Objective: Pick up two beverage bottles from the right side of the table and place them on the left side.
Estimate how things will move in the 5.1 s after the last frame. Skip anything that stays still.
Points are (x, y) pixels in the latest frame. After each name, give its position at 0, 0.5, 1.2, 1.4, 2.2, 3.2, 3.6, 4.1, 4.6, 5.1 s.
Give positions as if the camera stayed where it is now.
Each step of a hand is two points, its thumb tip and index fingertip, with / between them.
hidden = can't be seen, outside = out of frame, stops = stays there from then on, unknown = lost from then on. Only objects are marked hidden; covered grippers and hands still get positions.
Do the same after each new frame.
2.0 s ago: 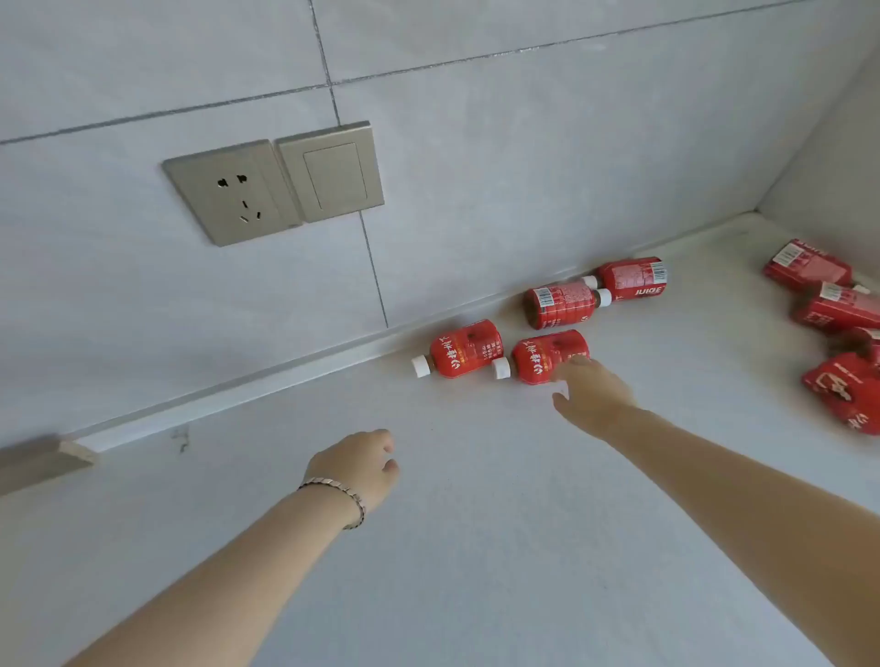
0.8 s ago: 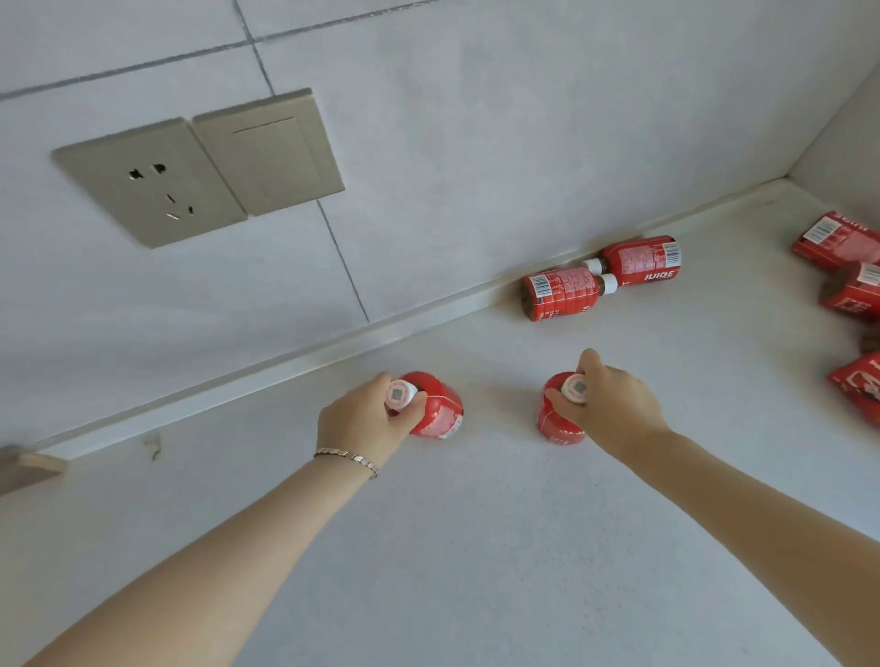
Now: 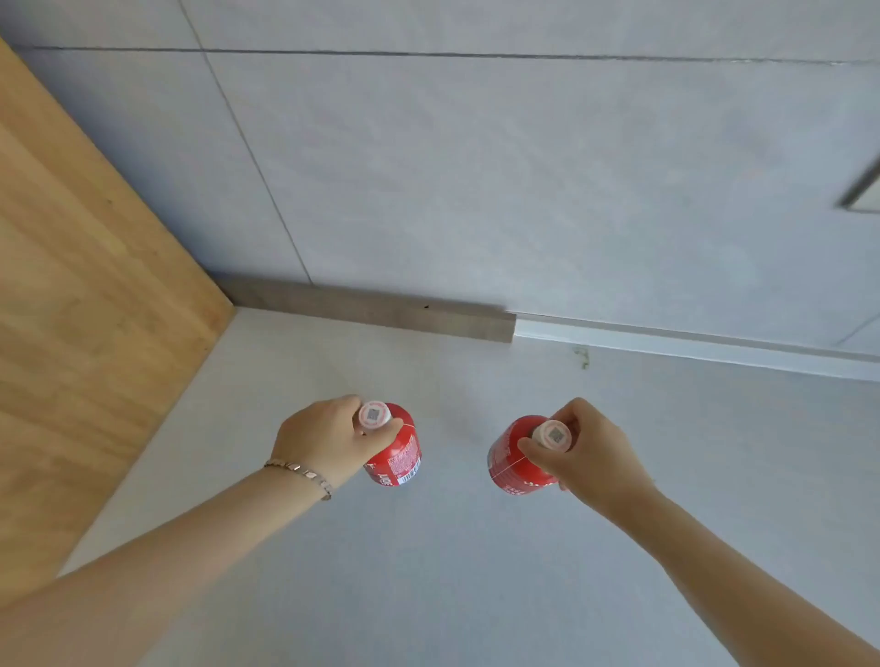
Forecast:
red juice bottle with white cap: (390, 444) (264, 350) (255, 348) stops
red juice bottle with white cap: (523, 455) (384, 412) (372, 385) stops
red juice bottle with white cap: outside outside outside outside outside outside outside (615, 594) (261, 481) (251, 479)
red juice bottle with white cap: outside outside outside outside outside outside outside (832, 583) (451, 514) (378, 484)
left hand: (404, 417)/(361, 436) (257, 323)/(240, 339) (498, 441)/(494, 449) (695, 470)/(703, 481) outside outside outside (603, 546)/(583, 565) (255, 454)/(233, 454) (318, 573)/(321, 591)
right hand: (518, 444)/(548, 438) (363, 390)/(388, 381) (591, 477)/(590, 467) (843, 535)/(823, 522) outside outside outside (786, 537)/(802, 517) (446, 477)/(471, 459) (398, 476)/(409, 445)

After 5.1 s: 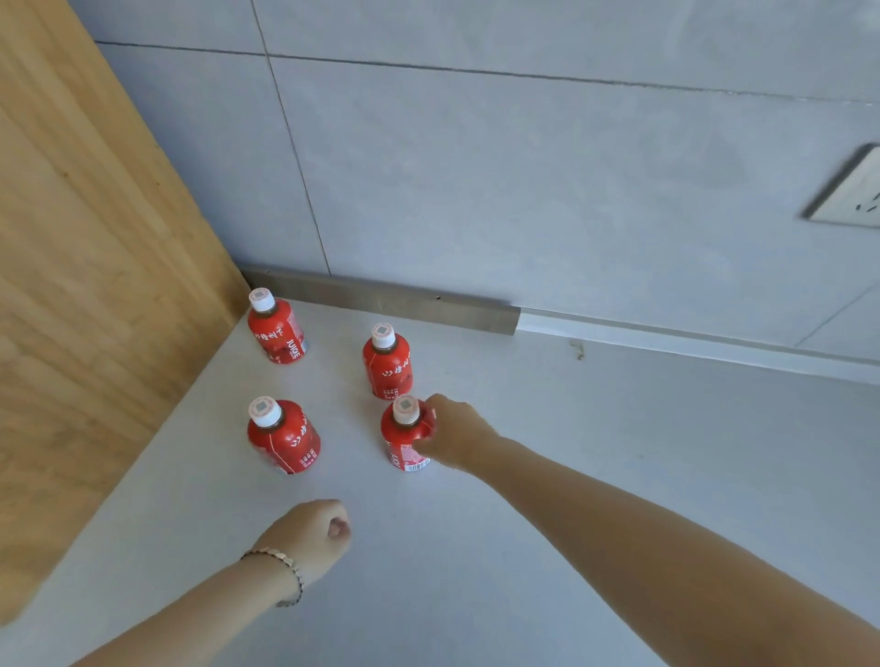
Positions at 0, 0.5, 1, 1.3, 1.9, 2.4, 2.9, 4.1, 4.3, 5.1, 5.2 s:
red juice bottle with white cap: hidden outside outside outside outside outside outside (431, 549) (314, 500) (275, 487) (275, 487)
red juice bottle with white cap: hidden hidden hidden outside hidden hidden outside (625, 528) (503, 499) (465, 413) (465, 413)
left hand: (343, 523)/(348, 536) (737, 534)/(759, 555) outside outside outside outside outside (473, 537)/(451, 525) (322, 491)/(298, 488) (443, 497)/(446, 508) (514, 498)/(517, 512)
right hand: (418, 438)/(425, 414) outside outside outside unknown

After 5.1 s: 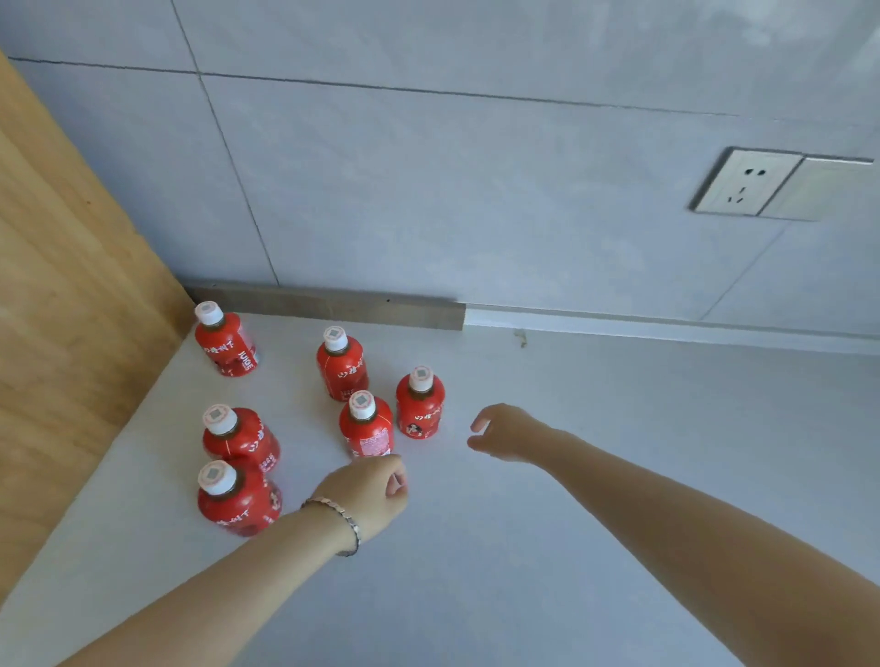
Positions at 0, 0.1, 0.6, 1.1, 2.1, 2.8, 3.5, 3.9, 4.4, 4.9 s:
red juice bottle with white cap: outside outside outside outside outside outside outside (771, 478) (316, 510) (293, 412)
red juice bottle with white cap: outside outside outside outside outside outside outside (855, 484) (460, 486) (377, 481)
left hand: (402, 480)/(404, 488) (466, 473)/(469, 484) (829, 478)/(830, 485) outside outside outside outside (823, 459)/(801, 444) (331, 489)/(302, 488) (270, 416)/(280, 385)
right hand: (471, 436)/(473, 426) (535, 458)/(533, 448) outside outside outside outside outside outside (456, 467)/(467, 443) (364, 467)/(386, 456)

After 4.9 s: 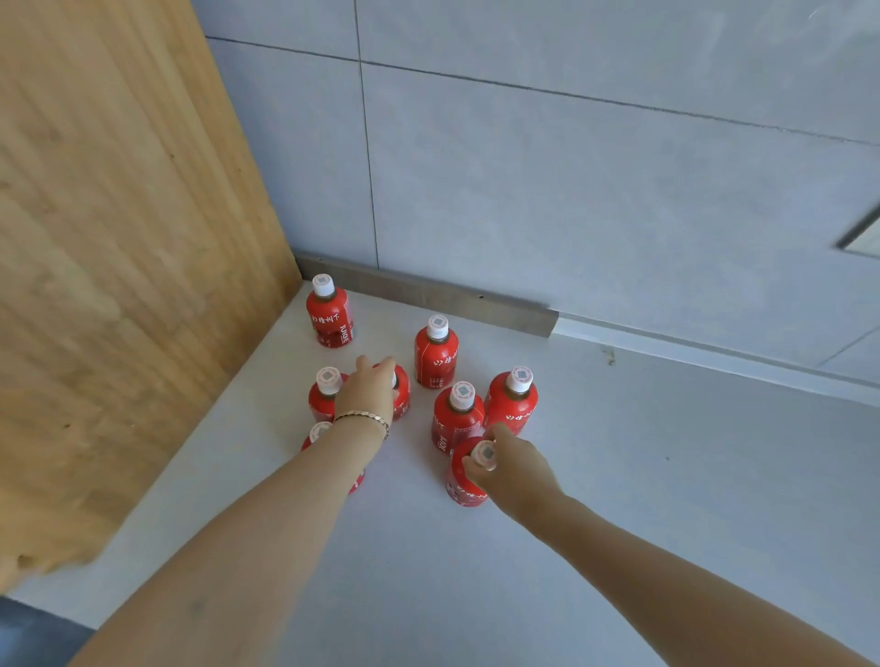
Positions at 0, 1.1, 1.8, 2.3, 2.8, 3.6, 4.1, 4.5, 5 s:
red juice bottle with white cap: outside outside outside outside outside outside outside outside (817, 486)
red juice bottle with white cap: outside outside outside outside outside outside outside outside (828, 501)
left hand: (376, 391)/(386, 363) outside outside outside outside outside outside outside (780, 439)/(719, 432)
right hand: (465, 456)/(484, 449) outside outside outside outside outside outside outside (836, 458)/(822, 427)

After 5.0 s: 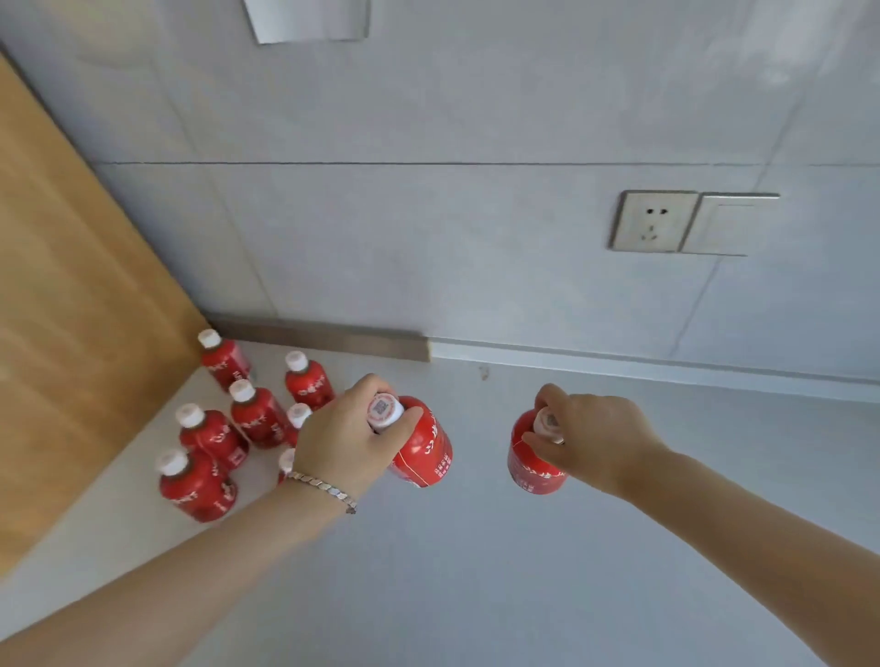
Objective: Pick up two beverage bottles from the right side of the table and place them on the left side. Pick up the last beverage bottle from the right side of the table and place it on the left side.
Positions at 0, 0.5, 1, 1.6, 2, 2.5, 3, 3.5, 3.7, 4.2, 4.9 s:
red juice bottle with white cap: (538, 451) (213, 372) (188, 349) (221, 390) stops
red juice bottle with white cap: (415, 441) (108, 385) (156, 433) (162, 433) (153, 428) stops
red juice bottle with white cap: outside outside outside outside outside outside outside outside outside outside (836, 548)
left hand: (429, 404)/(400, 406) (93, 364)/(78, 367) (155, 413)/(142, 410) (158, 412)/(152, 400) (334, 367)/(336, 368) (751, 515)/(747, 518) outside outside outside outside (662, 516)/(658, 525)
right hand: (518, 420)/(531, 398) (210, 355)/(233, 338) (164, 322)/(187, 310) (228, 369)/(239, 362) (416, 387)/(425, 386) outside outside outside outside outside (837, 538)/(832, 517)

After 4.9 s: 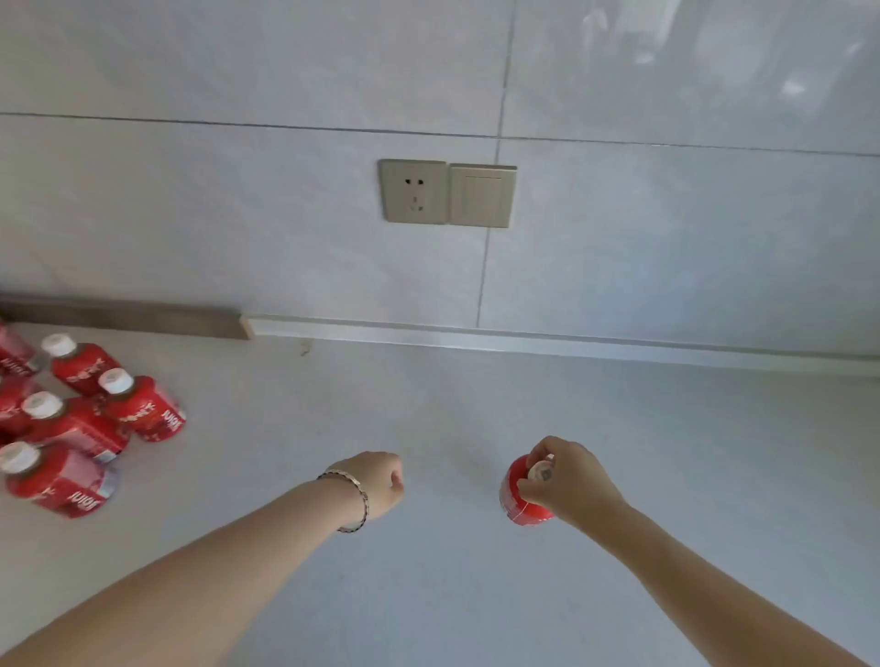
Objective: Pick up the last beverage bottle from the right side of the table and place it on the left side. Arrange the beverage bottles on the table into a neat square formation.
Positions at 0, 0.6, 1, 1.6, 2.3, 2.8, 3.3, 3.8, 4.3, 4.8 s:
red juice bottle with white cap: (11, 351) (11, 351) (11, 351) outside (8, 322) (11, 314) outside stops
red juice bottle with white cap: (83, 367) (83, 367) (83, 367) (83, 367) (83, 367) (83, 367) (70, 361) (59, 315) (46, 311) (46, 311)
red juice bottle with white cap: (11, 406) (11, 406) (11, 406) (11, 406) (25, 324) (39, 317) (32, 313) (39, 315) stops
red juice bottle with white cap: outside outside outside outside outside outside outside outside outside (42, 362)
red juice bottle with white cap: (528, 491) (150, 477) (91, 451) (84, 438) (84, 438) (84, 438) (84, 438) hidden hidden hidden
left hand: (394, 477)/(397, 485) outside outside outside outside outside (21, 305)/(34, 273) (26, 310)/(37, 284) stops
right hand: (521, 483)/(525, 465) (125, 458)/(152, 442) (55, 435)/(78, 429) outside/(2, 337) outside/(28, 299) (6, 306)/(49, 292) (32, 348)/(84, 332) (41, 287)/(83, 296) outside/(34, 322) (32, 338)/(56, 337)

